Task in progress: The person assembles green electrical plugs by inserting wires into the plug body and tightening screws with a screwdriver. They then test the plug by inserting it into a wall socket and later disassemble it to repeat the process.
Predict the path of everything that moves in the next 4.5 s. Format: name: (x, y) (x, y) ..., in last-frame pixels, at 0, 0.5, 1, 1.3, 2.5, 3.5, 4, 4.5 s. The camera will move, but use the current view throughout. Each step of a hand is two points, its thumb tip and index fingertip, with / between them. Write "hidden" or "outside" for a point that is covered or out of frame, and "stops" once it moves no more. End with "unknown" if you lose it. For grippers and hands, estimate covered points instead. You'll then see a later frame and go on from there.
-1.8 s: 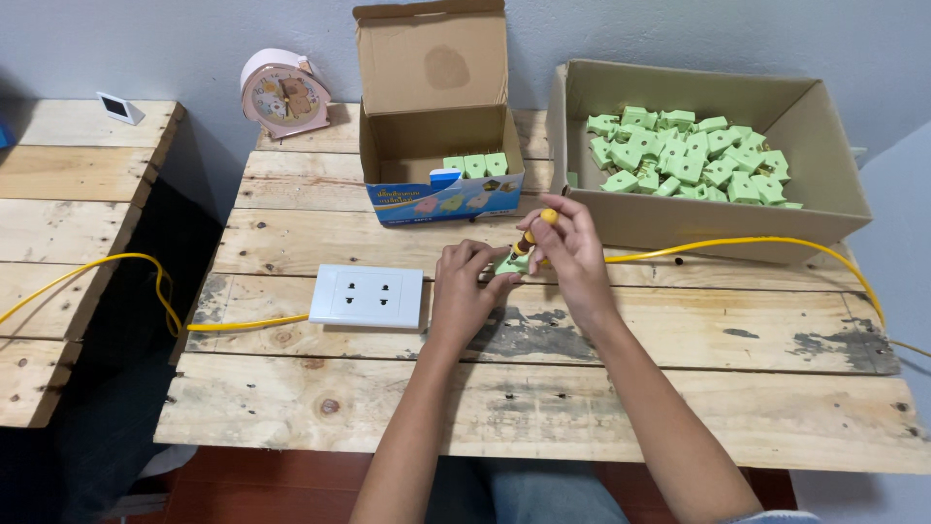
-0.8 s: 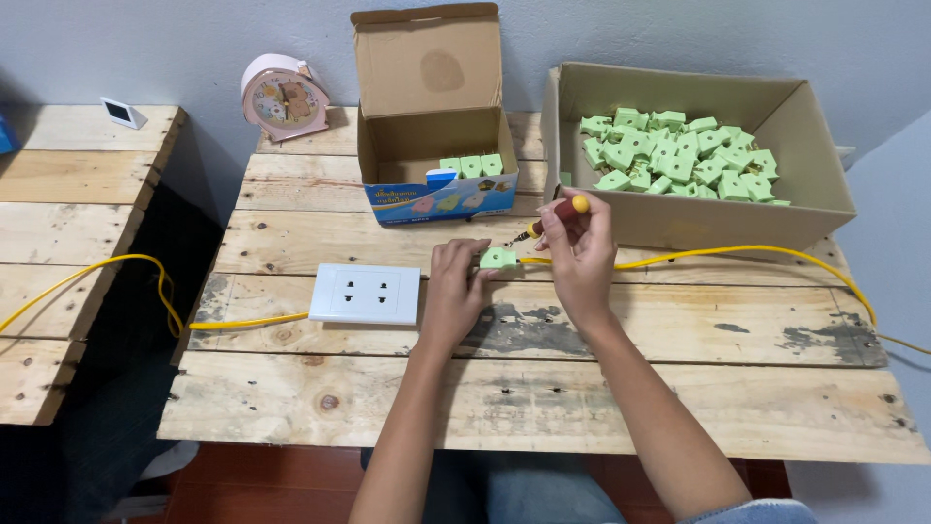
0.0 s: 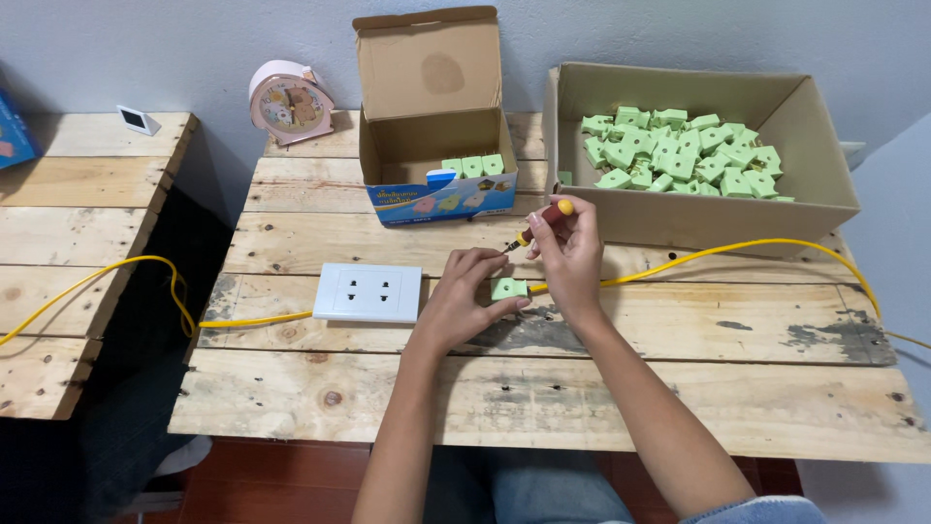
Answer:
red and yellow screwdriver: (538, 226) (557, 246) (540, 251) stops
green plug cover half: (509, 288) (510, 288) (509, 280) (495, 257) (498, 316) stops
yellow electrical cable: (735, 246) (735, 246) (737, 244) (736, 244) (732, 266) (732, 274) stops
left hand: (526, 307)/(508, 261) (521, 310)/(503, 266) (518, 299)/(501, 274) (506, 271)/(493, 256) (498, 267)/(506, 269) (497, 268)/(493, 268) (497, 268)/(495, 267) (493, 261)/(493, 260)
right hand: (536, 218)/(551, 199) (561, 256)/(567, 236) (540, 292)/(541, 280) (535, 296)/(538, 285) (543, 282)/(540, 273) (546, 274)/(546, 268) (544, 278)/(544, 275) (538, 277)/(539, 270)

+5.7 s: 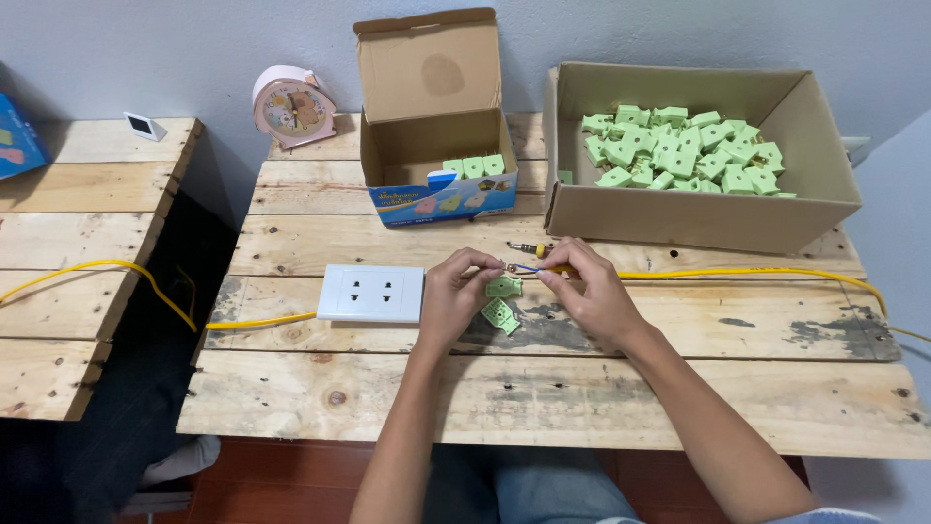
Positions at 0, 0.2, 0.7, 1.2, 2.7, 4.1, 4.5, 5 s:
small metal plug pin: (508, 268) (511, 273) (514, 273) (523, 283) (482, 243) (490, 246) stops
left hand: (500, 271)/(500, 265) (500, 273)/(503, 271) (504, 273)/(507, 272) (515, 287)/(517, 286) (480, 248)/(474, 232) (492, 260)/(487, 241) stops
right hand: (541, 274)/(543, 269) (536, 280)/(537, 272) (536, 278)/(535, 276) (532, 276)/(530, 271) (537, 274)/(536, 260) (549, 270)/(548, 245) (579, 242)/(577, 225) (570, 256)/(569, 233)

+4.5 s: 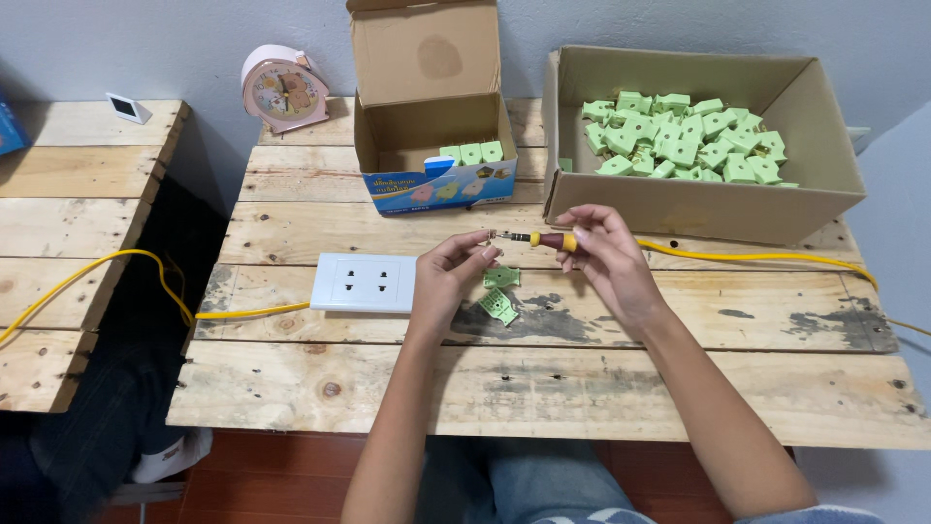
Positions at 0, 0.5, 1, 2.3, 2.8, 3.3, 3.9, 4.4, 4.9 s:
right hand: (580, 231)/(577, 214) (570, 246)/(569, 222) (578, 228)/(565, 248) (578, 225)/(567, 237) (576, 219)/(567, 267) (574, 224)/(562, 264) (563, 238)/(561, 257) (568, 227)/(555, 263) (571, 230)/(560, 262)

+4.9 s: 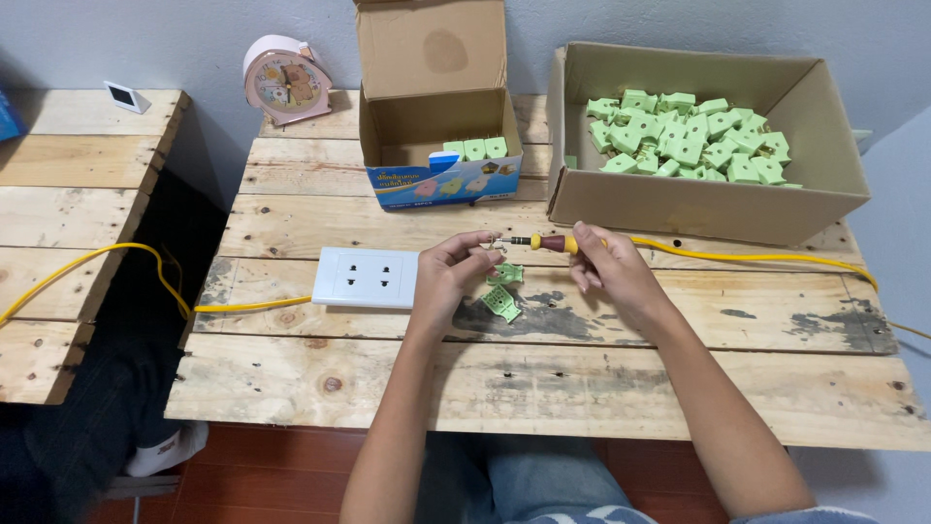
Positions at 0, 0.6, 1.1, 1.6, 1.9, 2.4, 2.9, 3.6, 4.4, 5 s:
red and yellow screwdriver: (548, 242) (550, 242) (552, 240) (552, 242) (554, 237) (554, 237) (554, 240) (557, 234) (574, 217) (573, 218)
small metal plug pin: (496, 242) (494, 242) (497, 243) (496, 243) (498, 242) (496, 242) (496, 243) (494, 231) (490, 301) (491, 306)
left hand: (495, 257)/(493, 236) (494, 257)/(494, 236) (499, 257)/(497, 238) (496, 257)/(496, 238) (498, 258)/(498, 240) (497, 257)/(496, 239) (498, 257)/(498, 241) (491, 244)/(491, 230) (477, 306)/(486, 310) (483, 312)/(487, 317)
right hand: (576, 227)/(565, 259) (571, 232)/(574, 265) (569, 234)/(572, 242) (571, 232)/(569, 257) (567, 239)/(570, 235) (569, 237)/(568, 227) (573, 230)/(567, 244) (578, 224)/(569, 237) (594, 209)/(588, 218) (593, 210)/(588, 219)

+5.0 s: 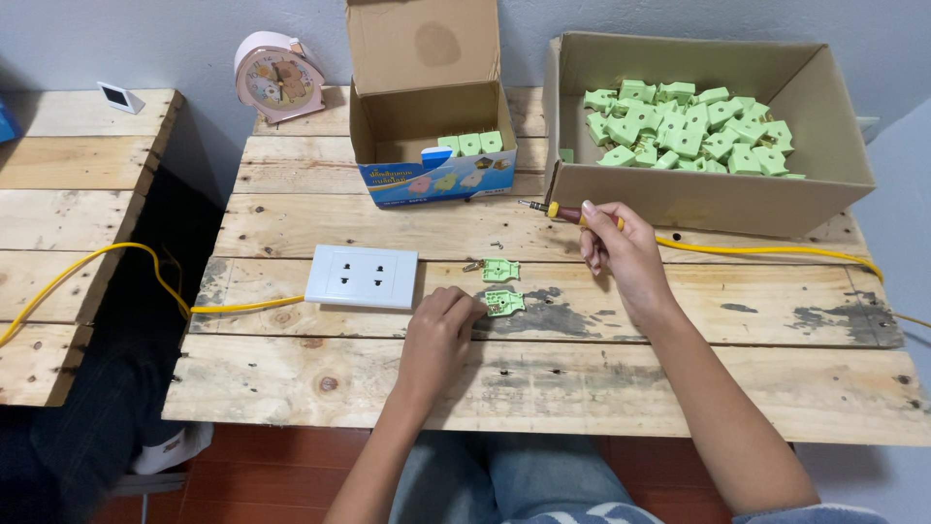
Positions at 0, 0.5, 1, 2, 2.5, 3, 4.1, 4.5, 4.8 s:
red and yellow screwdriver: (567, 214) (560, 218) (555, 222) (557, 220) (553, 227) stops
small metal plug pin: (473, 265) (475, 265) (481, 259) (492, 217) (494, 222) (498, 227) stops
left hand: (478, 310)/(482, 316) (471, 280)/(474, 271) (479, 278)/(474, 259) (494, 229)/(489, 214) (497, 236)/(493, 219) (500, 244)/(496, 225) stops
right hand: (588, 205)/(583, 215) (579, 210)/(575, 219) (572, 213)/(568, 221) (575, 218)/(573, 216) (574, 221)/(566, 228) (581, 210)/(579, 235) (573, 228)/(571, 225) (574, 226)/(572, 223) (574, 226)/(571, 215)

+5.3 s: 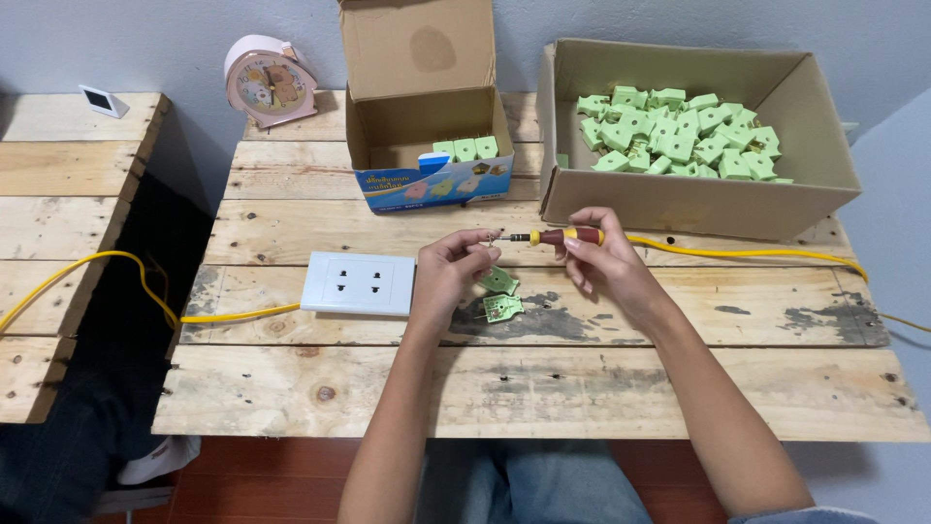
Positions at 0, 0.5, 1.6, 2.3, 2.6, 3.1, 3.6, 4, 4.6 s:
right hand: (572, 243)/(575, 222) (571, 247)/(576, 223) (567, 242)/(564, 232) (573, 232)/(569, 239) (577, 228)/(571, 234) (573, 230)/(569, 238) (565, 232)/(564, 268) (566, 227)/(571, 271) (570, 226)/(576, 270)

